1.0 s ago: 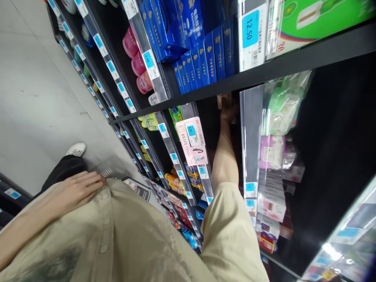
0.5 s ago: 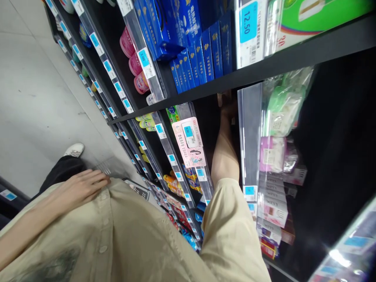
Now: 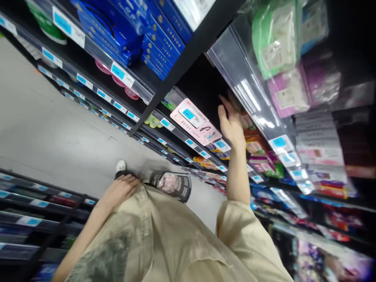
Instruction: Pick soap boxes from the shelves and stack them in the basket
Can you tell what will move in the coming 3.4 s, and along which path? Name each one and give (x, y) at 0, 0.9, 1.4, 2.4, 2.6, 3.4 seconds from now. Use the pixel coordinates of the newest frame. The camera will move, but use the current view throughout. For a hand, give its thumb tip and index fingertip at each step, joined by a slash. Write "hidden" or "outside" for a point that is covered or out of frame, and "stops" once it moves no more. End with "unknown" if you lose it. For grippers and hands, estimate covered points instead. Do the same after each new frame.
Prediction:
left hand: (137, 185)/(138, 187) (175, 203)/(169, 207) (189, 215)/(184, 221) (182, 170)/(180, 171) (179, 173)/(180, 171) (170, 173)/(172, 166)
right hand: (222, 114)/(218, 103) (193, 221)/(185, 218) (179, 217)/(177, 215) (179, 186)/(179, 190) (173, 184)/(172, 189) (156, 176)/(156, 184)

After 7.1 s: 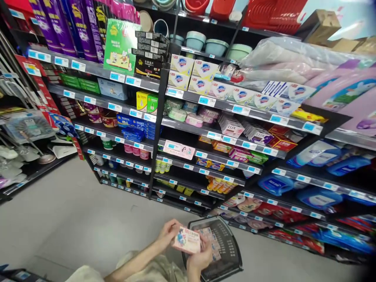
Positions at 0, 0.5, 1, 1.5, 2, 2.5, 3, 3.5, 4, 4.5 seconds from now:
pink soap box: (187, 240) (181, 227) (178, 229) (174, 227) (174, 228) (176, 228) (175, 222) (172, 228) (171, 226) (170, 224)
left hand: (180, 225)/(183, 227) (169, 213)/(175, 218) (167, 208)/(172, 216) (162, 206)/(168, 212) (163, 205)/(168, 212) (169, 209)/(171, 213) (173, 215)/(168, 210) (168, 209)/(171, 210) (169, 213)/(179, 218) (160, 209)/(177, 217)

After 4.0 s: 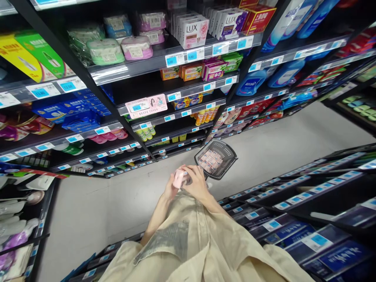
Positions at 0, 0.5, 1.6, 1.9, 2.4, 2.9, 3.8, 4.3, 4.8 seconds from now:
left hand: (173, 172)/(184, 168) (164, 174)/(182, 169) (158, 174)/(178, 165) (160, 175)/(177, 166) (161, 176)/(177, 167) stops
right hand: (184, 180)/(181, 168) (177, 182)/(184, 167) stops

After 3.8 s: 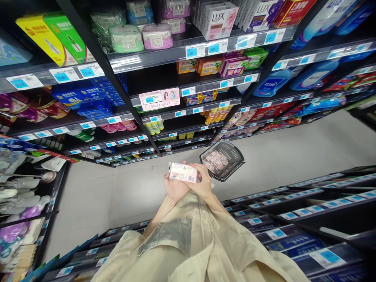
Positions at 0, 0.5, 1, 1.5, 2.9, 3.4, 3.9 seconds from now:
pink soap box: (183, 172) (183, 172) (183, 173) (183, 172) (190, 174) (187, 172) (185, 169)
left hand: (170, 171)/(184, 161) (170, 170)/(184, 161) (171, 171)/(184, 161) (169, 171)/(184, 161) (198, 185)/(185, 162) (193, 184)/(189, 163) (192, 178)/(182, 159)
right hand: (183, 179)/(191, 165) (183, 178)/(190, 165) (183, 178)/(191, 165) (183, 179)/(191, 166) (195, 174)/(186, 161) (190, 174)/(188, 167) (185, 171)/(184, 169)

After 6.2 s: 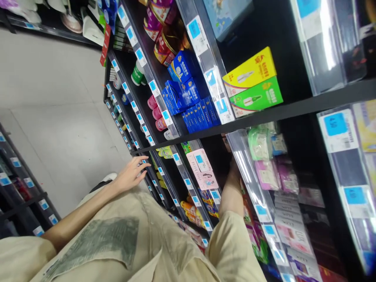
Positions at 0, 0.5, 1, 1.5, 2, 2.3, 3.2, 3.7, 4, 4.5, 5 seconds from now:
left hand: (146, 170)/(151, 167) (142, 196)/(148, 196) (138, 225)/(142, 222) (139, 269)/(143, 257) outside/(154, 274) (162, 267)/(162, 263) (157, 213)/(156, 209) (144, 224)/(141, 219) (125, 232)/(134, 215) (134, 215)/(140, 206) (138, 211)/(143, 204)

